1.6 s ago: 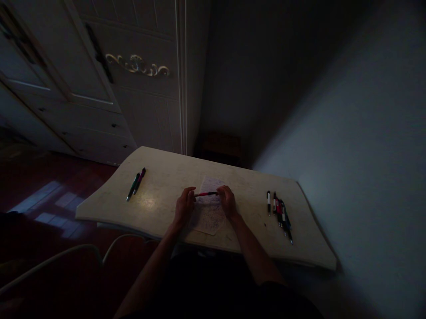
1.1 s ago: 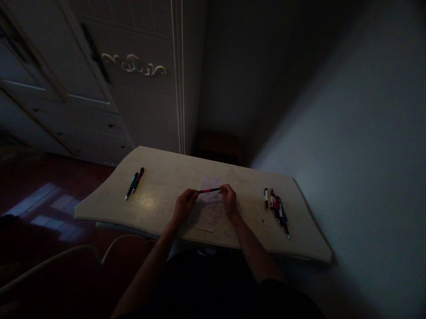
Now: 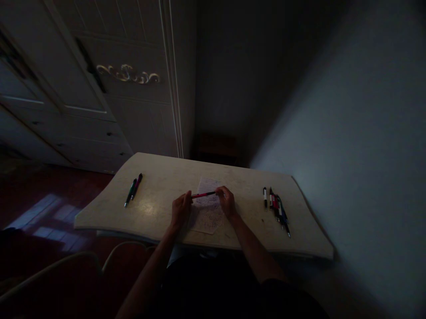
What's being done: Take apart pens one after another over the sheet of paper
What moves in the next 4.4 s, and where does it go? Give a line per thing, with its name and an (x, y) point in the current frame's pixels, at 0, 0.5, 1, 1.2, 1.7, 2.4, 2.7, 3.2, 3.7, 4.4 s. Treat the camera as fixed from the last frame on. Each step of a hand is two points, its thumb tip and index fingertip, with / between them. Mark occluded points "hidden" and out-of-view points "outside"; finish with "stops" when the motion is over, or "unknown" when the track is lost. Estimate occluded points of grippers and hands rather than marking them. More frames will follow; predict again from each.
left hand: (189, 192)/(191, 204) (188, 192)/(189, 191) (196, 197)/(196, 195) (196, 197)/(195, 197) (195, 197)/(194, 202) (195, 195)/(192, 186) (196, 197)/(194, 189) (198, 198)/(194, 197) (198, 197)/(190, 186) (191, 192)/(193, 195)
right hand: (217, 190)/(215, 194) (208, 196)/(205, 193) (211, 196)/(209, 195) (212, 195)/(210, 195) (213, 195)/(211, 195) (209, 196)/(209, 196) (207, 198)/(206, 197) (206, 201)/(208, 200) (212, 195)/(210, 201) (209, 198)/(209, 201)

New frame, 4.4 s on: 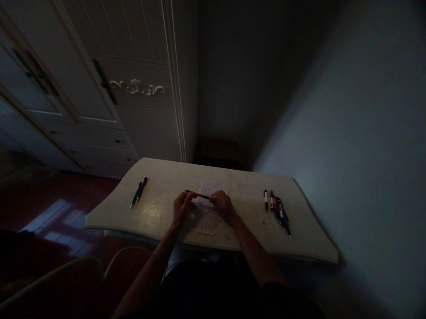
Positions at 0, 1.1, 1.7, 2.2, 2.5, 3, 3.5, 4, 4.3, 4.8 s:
small metal pen tip: hidden hidden hidden hidden hidden hidden hidden (225, 189) (228, 190) (235, 189)
right hand: (210, 199)/(210, 203) (210, 198)/(211, 199) (209, 199)/(209, 201) (208, 199)/(209, 198) (209, 198)/(210, 198) (209, 200)/(209, 199) (211, 198)/(211, 196) (225, 189)/(223, 187) (230, 192)/(226, 190) (236, 192)/(233, 186)

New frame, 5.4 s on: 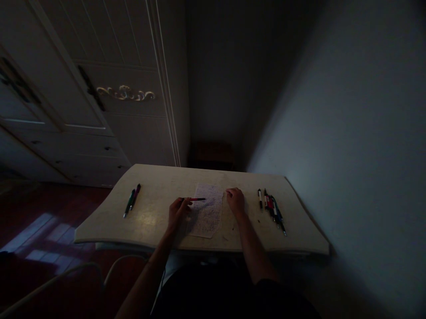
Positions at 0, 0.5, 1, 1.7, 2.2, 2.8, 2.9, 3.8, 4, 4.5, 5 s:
left hand: (189, 199)/(190, 204) (188, 199)/(190, 203) (193, 202)/(194, 206) (193, 203)/(193, 201) (192, 202)/(190, 200) (189, 198)/(188, 201) (190, 198)/(189, 200) (185, 198)/(185, 197) (186, 199)/(185, 198) (184, 197)/(185, 199) (185, 200)/(186, 195)
right hand: (229, 194)/(225, 191) (227, 190)/(225, 185) (203, 205)/(200, 200) (203, 206)/(200, 207) (201, 204)/(198, 204) (200, 200)/(197, 201) (201, 201)/(197, 201) (203, 206)/(197, 208) (203, 205)/(198, 206) (204, 203)/(199, 205) (197, 209)/(191, 211)

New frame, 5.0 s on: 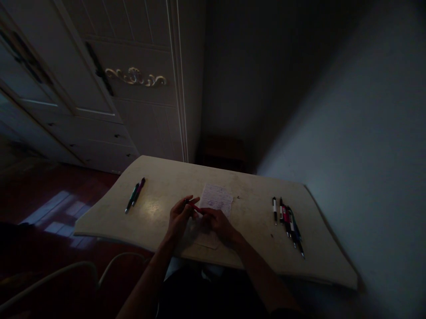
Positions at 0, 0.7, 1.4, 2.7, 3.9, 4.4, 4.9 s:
red pen barrel: (198, 210) (197, 208) (202, 204) (203, 204) (207, 203) (204, 206) (208, 202)
left hand: (191, 204)/(192, 197) (190, 198)/(186, 207) (194, 202)/(192, 196) (194, 198)/(194, 211) (198, 202)/(198, 196) (192, 198)/(193, 216) (202, 204)/(199, 202)
right hand: (203, 215)/(196, 216) (204, 209)/(198, 210) (209, 205)/(207, 208) (211, 207)/(212, 206) (216, 206)/(218, 202) stops

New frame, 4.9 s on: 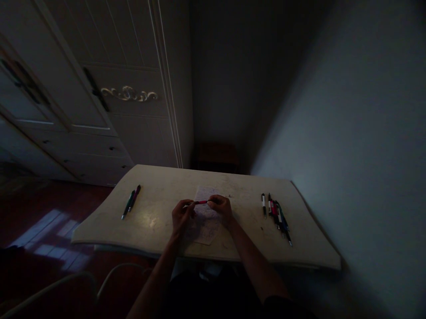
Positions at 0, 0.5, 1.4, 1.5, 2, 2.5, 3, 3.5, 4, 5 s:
red pen barrel: (200, 202) (198, 204) (196, 203) (196, 203) (196, 201) (198, 203) (195, 205) (196, 201) (193, 206) (190, 203)
thin ink refill: hidden hidden hidden hidden hidden hidden hidden hidden (203, 206) (194, 214)
left hand: (194, 203)/(192, 203) (190, 201)/(189, 213) (187, 199)/(189, 212) (187, 200)/(189, 212) (195, 202)/(190, 195) (192, 201)/(193, 207) (185, 199)/(190, 215) (192, 201)/(188, 200) (189, 204)/(186, 202) (189, 202)/(187, 202)

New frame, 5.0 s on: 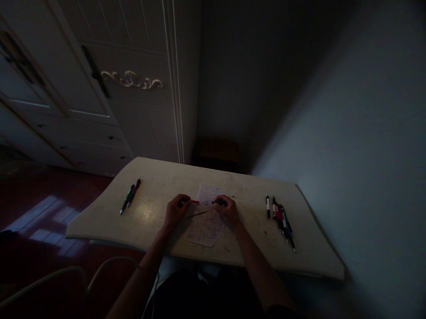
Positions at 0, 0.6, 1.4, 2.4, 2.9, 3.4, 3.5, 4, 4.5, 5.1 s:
black pen grip section: (218, 202) (218, 202) hidden (230, 207) stops
small pen spring: hidden hidden hidden hidden hidden hidden hidden (220, 217) (234, 215) (236, 221)
left hand: (192, 201)/(190, 200) (193, 205)/(194, 204) (193, 213)/(194, 212) (191, 211)/(193, 211) (191, 209)/(193, 207) (191, 210)/(193, 209) (190, 210)/(193, 209) (190, 208)/(192, 207) (192, 209)/(194, 207) (188, 205)/(188, 205)

